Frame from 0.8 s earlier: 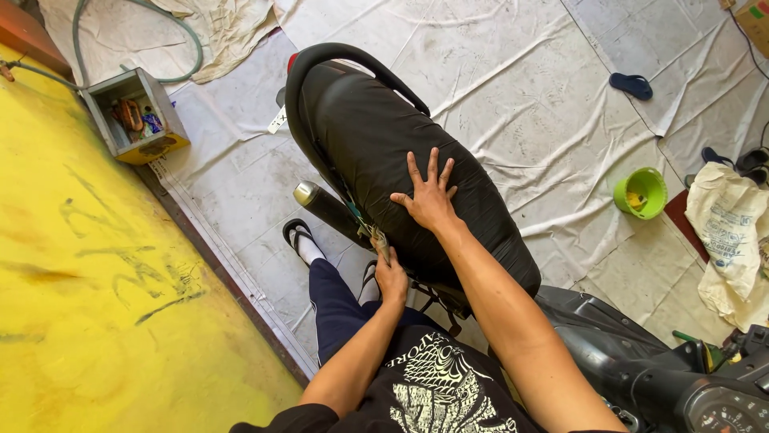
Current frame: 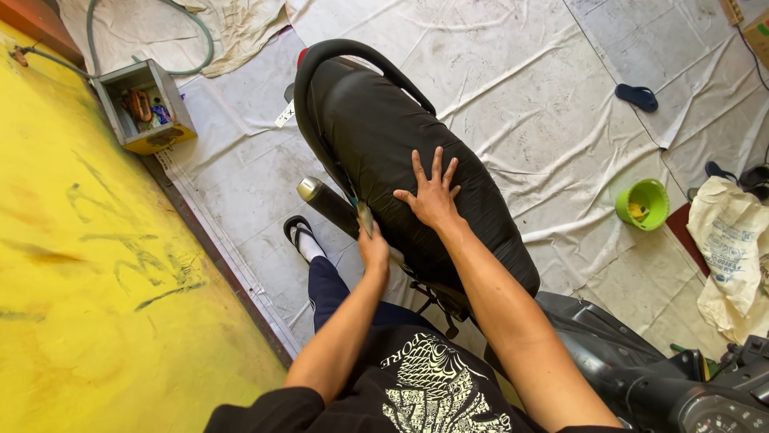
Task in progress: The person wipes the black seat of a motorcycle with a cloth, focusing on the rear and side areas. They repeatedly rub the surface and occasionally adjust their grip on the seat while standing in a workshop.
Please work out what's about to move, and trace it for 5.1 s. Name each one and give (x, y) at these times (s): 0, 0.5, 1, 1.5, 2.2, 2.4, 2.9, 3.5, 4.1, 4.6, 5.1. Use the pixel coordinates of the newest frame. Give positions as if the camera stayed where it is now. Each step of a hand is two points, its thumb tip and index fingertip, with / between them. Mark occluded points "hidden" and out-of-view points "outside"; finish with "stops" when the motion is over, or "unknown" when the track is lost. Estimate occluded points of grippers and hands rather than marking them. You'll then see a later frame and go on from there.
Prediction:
small grey cloth: (365, 219) (376, 240) (372, 241) (354, 212) (372, 217) (358, 193) (371, 212) (408, 254) (352, 190) (351, 178) (327, 138)
left hand: (375, 223)/(363, 217) (381, 238)/(374, 233) (372, 240)/(373, 242) (360, 212)/(361, 217) (381, 218)/(373, 215) (366, 196)/(351, 194) (378, 215)/(364, 215) (418, 253)/(416, 256) (360, 193)/(350, 188) (360, 181)/(363, 185) (340, 147)/(343, 153)
right hand: (395, 191)/(415, 152) (395, 190)/(415, 150) (394, 186)/(415, 147) (395, 185)/(416, 145) (397, 184)/(418, 146) (397, 184)/(418, 146) (394, 182)/(415, 144) (395, 175)/(416, 136) (393, 179)/(414, 141) stops

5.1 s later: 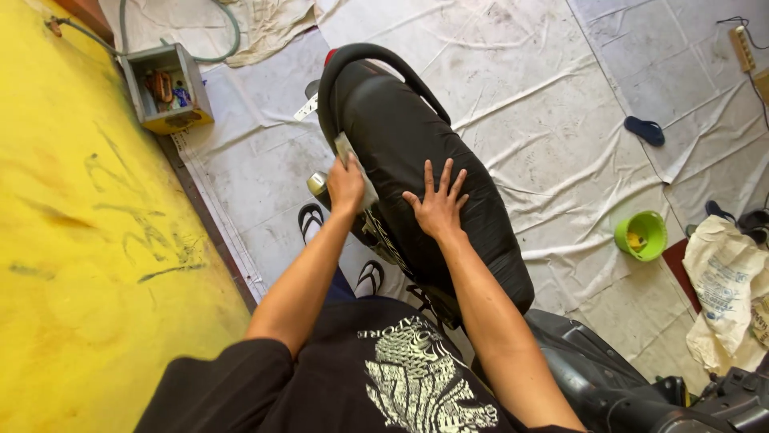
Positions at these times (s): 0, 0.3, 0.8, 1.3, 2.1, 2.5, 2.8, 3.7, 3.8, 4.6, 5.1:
small grey cloth: (345, 150) (353, 148) (350, 151) (372, 220) (360, 221) (328, 150) (366, 228) (347, 197) (332, 173) (334, 168) (342, 187)
left hand: (357, 160)/(358, 166) (360, 172)/(349, 148) (361, 179)/(346, 160) (377, 236)/(366, 221) (374, 229)/(368, 227) (339, 160)/(325, 152) (376, 234)/(368, 229) (359, 202)/(350, 203) (349, 180)/(337, 180) (347, 180)/(335, 175) (354, 190)/(352, 194)

